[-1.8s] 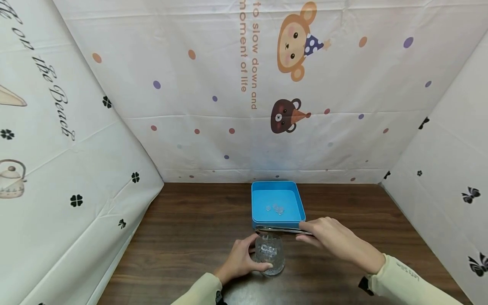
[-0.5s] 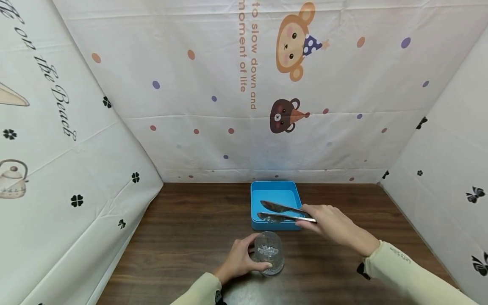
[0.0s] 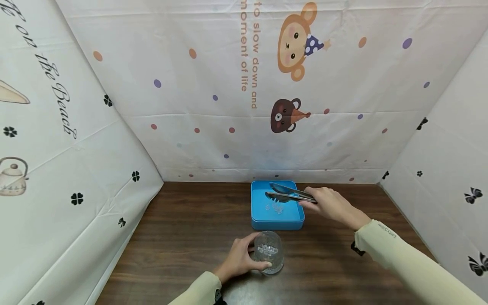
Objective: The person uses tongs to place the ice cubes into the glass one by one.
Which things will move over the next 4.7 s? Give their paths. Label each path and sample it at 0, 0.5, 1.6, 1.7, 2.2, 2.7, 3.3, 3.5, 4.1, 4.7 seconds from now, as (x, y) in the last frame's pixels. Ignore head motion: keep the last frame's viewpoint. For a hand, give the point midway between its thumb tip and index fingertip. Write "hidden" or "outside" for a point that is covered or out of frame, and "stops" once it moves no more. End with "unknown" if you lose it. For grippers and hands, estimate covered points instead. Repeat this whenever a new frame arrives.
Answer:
clear ice cube: (281, 208) (281, 208) (281, 208) (281, 208) (281, 208) (281, 208) (285, 206) (284, 206) (284, 206) (281, 190)
right hand: (305, 202) (310, 191) (307, 203) (306, 205) (307, 208) (307, 209) (307, 208) (307, 208) (306, 206) (307, 197)

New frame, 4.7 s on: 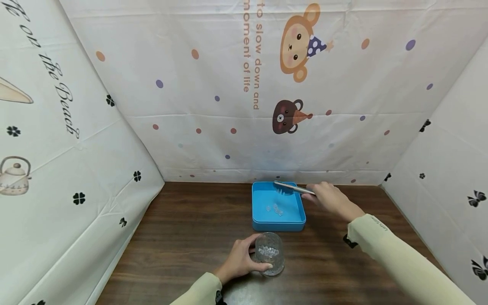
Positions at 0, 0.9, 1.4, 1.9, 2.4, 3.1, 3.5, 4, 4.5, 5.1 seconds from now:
metal tongs: (297, 188) (299, 186) (295, 200) (293, 218) (292, 226) (290, 231) (290, 232) (290, 232) (291, 215) (291, 193)
clear ice cube: (282, 191) (282, 189) (276, 204) (272, 221) (269, 232) (268, 237) (269, 245) (269, 245) hidden hidden
right hand: (309, 199) (314, 198) (313, 212) (311, 229) (309, 238) (304, 242) (302, 240) (302, 240) (302, 222) (300, 198)

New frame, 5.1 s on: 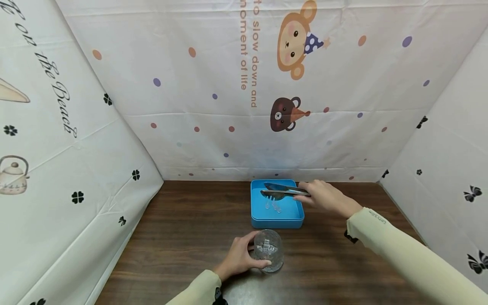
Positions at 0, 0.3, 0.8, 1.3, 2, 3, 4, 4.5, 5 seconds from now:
metal tongs: (289, 191) (287, 188) (284, 187) (280, 194) (276, 197) (278, 198) (282, 195) (286, 187) (291, 182)
clear ice cube: (267, 206) (267, 206) (267, 206) (267, 206) (267, 206) (268, 205) (268, 201) (269, 192) (273, 186)
right hand: (298, 196) (296, 191) (293, 192) (292, 199) (287, 203) (289, 203) (293, 203) (297, 196) (302, 191)

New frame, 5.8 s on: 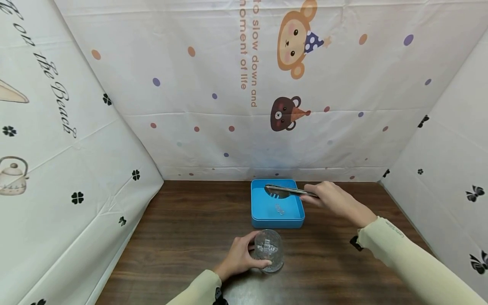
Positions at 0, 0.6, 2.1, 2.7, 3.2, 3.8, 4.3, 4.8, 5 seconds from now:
metal tongs: (294, 191) (293, 219) (291, 231) (292, 228) (293, 212) (295, 191) (296, 182) stops
clear ice cube: (274, 195) (270, 225) (269, 246) (269, 246) hidden hidden hidden hidden hidden
right hand: (308, 202) (309, 231) (306, 241) (304, 237) (306, 220) (305, 196) (306, 187) stops

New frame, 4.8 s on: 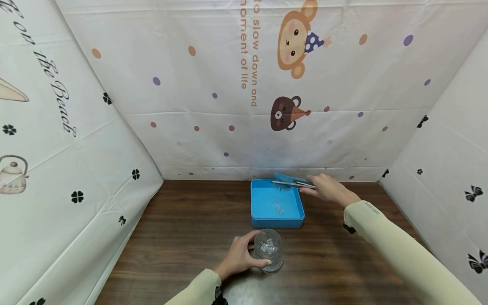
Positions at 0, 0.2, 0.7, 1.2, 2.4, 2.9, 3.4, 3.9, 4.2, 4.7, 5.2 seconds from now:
metal tongs: (296, 183) (294, 183) (289, 190) (286, 193) (287, 195) (288, 188) (291, 178) (295, 178) (295, 179) (294, 186) (290, 208)
clear ice cube: (277, 206) (277, 206) (277, 206) (277, 206) (276, 204) (274, 195) (273, 182) (277, 181) (278, 181) (275, 189) (268, 211)
right hand: (306, 188) (304, 188) (299, 195) (297, 198) (297, 201) (299, 197) (303, 188) (309, 189) (309, 190) (309, 197) (307, 218)

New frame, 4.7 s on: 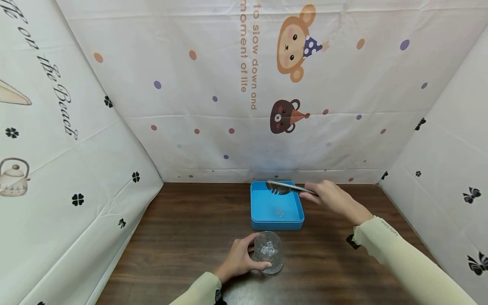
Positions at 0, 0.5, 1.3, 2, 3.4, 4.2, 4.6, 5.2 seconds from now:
metal tongs: (294, 188) (290, 210) (289, 229) (288, 230) (291, 228) (298, 197) (301, 189) (308, 180)
clear ice cube: (274, 191) (268, 213) (266, 235) (266, 237) (263, 246) stops
right hand: (309, 199) (307, 220) (305, 241) (305, 242) (301, 235) (311, 207) (312, 196) (319, 186)

